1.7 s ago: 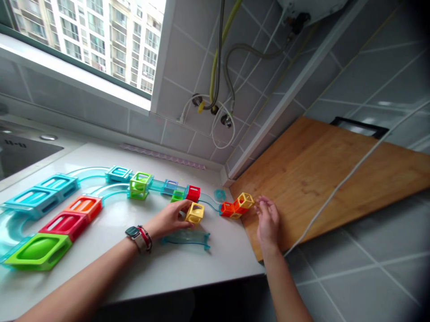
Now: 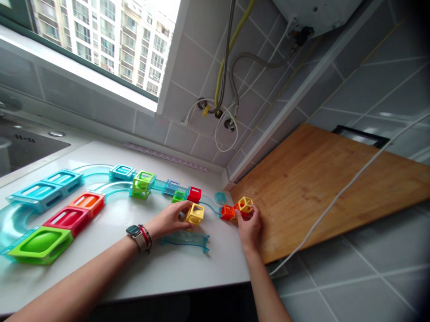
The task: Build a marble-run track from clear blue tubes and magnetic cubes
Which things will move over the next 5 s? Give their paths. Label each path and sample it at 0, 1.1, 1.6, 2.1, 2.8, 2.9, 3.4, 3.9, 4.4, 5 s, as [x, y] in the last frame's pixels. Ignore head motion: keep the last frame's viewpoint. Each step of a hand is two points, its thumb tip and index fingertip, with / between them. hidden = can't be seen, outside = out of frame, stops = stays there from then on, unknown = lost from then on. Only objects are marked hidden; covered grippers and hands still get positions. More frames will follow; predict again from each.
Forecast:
yellow double magnetic cube: [195, 214] [195, 214] [195, 213] [195, 214] [194, 213] [195, 213] [193, 205] stops
yellow magnetic cube: [246, 206] [251, 212] [252, 215] [240, 229] [244, 228] [245, 228] [242, 224] [226, 215] [220, 209] [217, 206]
orange magnetic cube: [241, 212] [241, 212] [238, 214] [233, 231] [238, 231] stops
left hand: [195, 226]/[197, 210] [194, 226]/[197, 211] [194, 227]/[197, 211] [194, 226]/[195, 211] [195, 224]/[194, 211] [196, 224]/[194, 211] [196, 216]/[194, 202] [192, 206]/[193, 193] [193, 205]/[193, 195] [198, 210]/[195, 197]
right hand: [238, 210]/[251, 204] [245, 211]/[256, 211] [246, 217]/[253, 215] [236, 232]/[243, 227] [242, 230]/[246, 227] [243, 229]/[246, 226] [234, 225]/[243, 219] [218, 213]/[221, 211] [232, 209]/[221, 207] [217, 212]/[219, 212]

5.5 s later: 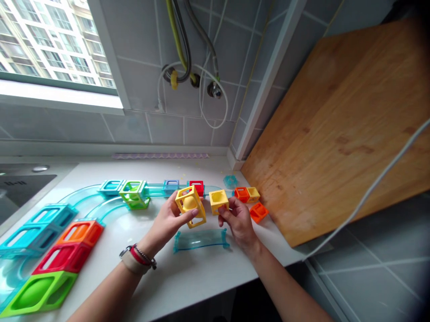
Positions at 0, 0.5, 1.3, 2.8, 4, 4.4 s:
yellow magnetic cube: [218, 201] [210, 205] [205, 208] [203, 215] stops
left hand: [198, 209]/[194, 194] [201, 213]/[193, 198] [197, 214]/[191, 196] [194, 221]/[194, 202] stops
right hand: [220, 208]/[226, 208] [213, 214]/[221, 214] [231, 198]/[227, 199] [253, 206]/[239, 190] unknown

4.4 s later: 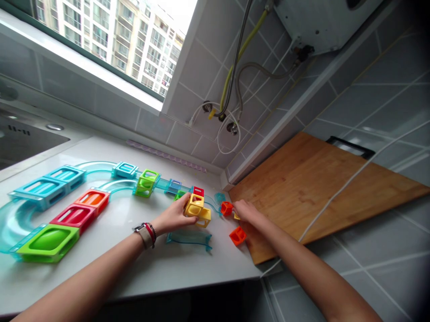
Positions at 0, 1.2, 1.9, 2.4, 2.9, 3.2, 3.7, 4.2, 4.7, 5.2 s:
yellow double magnetic cube: [195, 207] [196, 206] [197, 209] [194, 206] [194, 207] [194, 206] [195, 208] [198, 205] [218, 177] [219, 183]
yellow magnetic cube: [204, 216] [207, 218] [206, 223] [206, 218] [205, 220] [204, 221] [204, 221] [209, 216] [224, 183] [222, 188]
yellow magnetic cube: [237, 214] [215, 204] [213, 211] [209, 203] [209, 205] [209, 206] [209, 208] [212, 204] [225, 176] [222, 179]
left hand: [197, 219]/[200, 203] [202, 216]/[201, 200] [202, 222]/[203, 203] [201, 215]/[201, 196] [201, 215]/[201, 198] [201, 215]/[200, 198] [200, 218]/[200, 200] [201, 215]/[200, 200] [201, 212]/[200, 212] [201, 210]/[198, 212]
right hand: [233, 212]/[233, 213] [221, 206]/[219, 200] [217, 203]/[216, 202] [218, 201]/[213, 194] [205, 219]/[209, 195] [209, 218]/[209, 201] [208, 221]/[210, 198] [212, 205]/[206, 194] [223, 175]/[227, 170] [218, 181]/[225, 175]

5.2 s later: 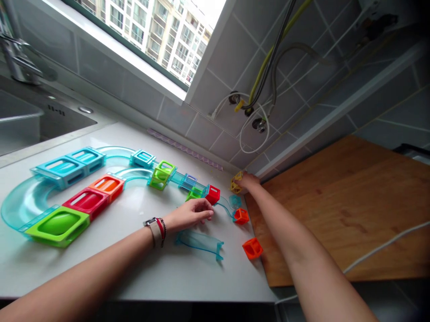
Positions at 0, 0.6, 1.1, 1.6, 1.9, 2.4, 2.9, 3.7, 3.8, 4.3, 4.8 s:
yellow double magnetic cube: [235, 183] [225, 180] [231, 181] stops
yellow magnetic cube: [239, 189] [229, 184] [236, 185] stops
yellow magnetic cube: [240, 179] [231, 177] [237, 178] stops
orange magnetic cube: [241, 216] [241, 216] [241, 216] [241, 216] [241, 216] [241, 216] [240, 216] [247, 220] [249, 217] [251, 212] [252, 222]
clear blue wavy track piece: [226, 205] [226, 205] [226, 205] [226, 205] [226, 205] [226, 205] [226, 205] [232, 204] [233, 204] [241, 199] [243, 208]
right hand: [234, 180]/[242, 175] [236, 183]/[233, 173] [244, 184]/[241, 175] [244, 184]/[240, 176] [243, 183]/[240, 169] [227, 186]/[224, 178] [241, 210]/[239, 203] [245, 224]/[246, 214] [246, 223]/[247, 213] [250, 218]/[250, 208] [246, 220]/[249, 222]

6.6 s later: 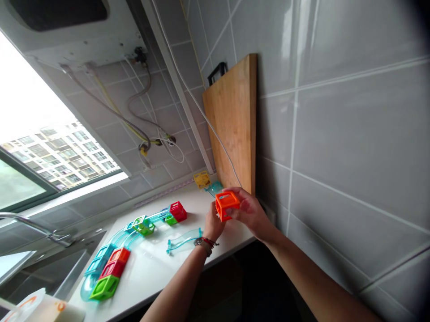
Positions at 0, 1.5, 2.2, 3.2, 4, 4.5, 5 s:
orange magnetic cube: hidden [177, 299] [182, 302] [219, 223] [219, 220] stops
orange magnetic cube: [228, 205] [197, 278] [200, 285] [228, 226] [230, 222] stops
left hand: [236, 215]/[232, 204] [186, 298]/[180, 282] [190, 300]/[184, 284] [164, 304]/[169, 295] [162, 259]/[167, 253] [163, 230]/[166, 223] [168, 231]/[171, 222]
right hand: [227, 212]/[224, 191] [187, 292]/[194, 268] [194, 298]/[189, 273] [223, 229]/[224, 216] [189, 231]/[191, 223] [179, 219]/[181, 214] [177, 220]/[178, 215]

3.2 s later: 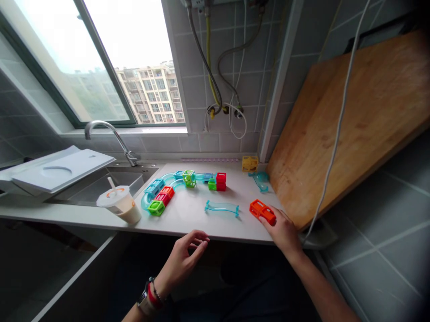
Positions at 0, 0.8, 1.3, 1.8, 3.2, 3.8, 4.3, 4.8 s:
red double magnetic cube: [221, 182] [221, 182] [221, 182] [221, 181] [222, 181] [231, 177] [225, 179] [221, 180]
left hand: [207, 244]/[210, 240] [207, 210]/[210, 208] [207, 188]/[210, 184] [209, 191]/[213, 185] [210, 181]/[216, 174] [212, 178]/[215, 168] [221, 192]/[217, 177] [219, 189]/[216, 180]
right hand: [264, 216]/[268, 206] [237, 201]/[237, 195] [222, 186]/[223, 183] [220, 186]/[220, 183] [222, 180]/[222, 181] [231, 177]/[230, 177] [230, 181]/[227, 176] [227, 177]/[222, 178]

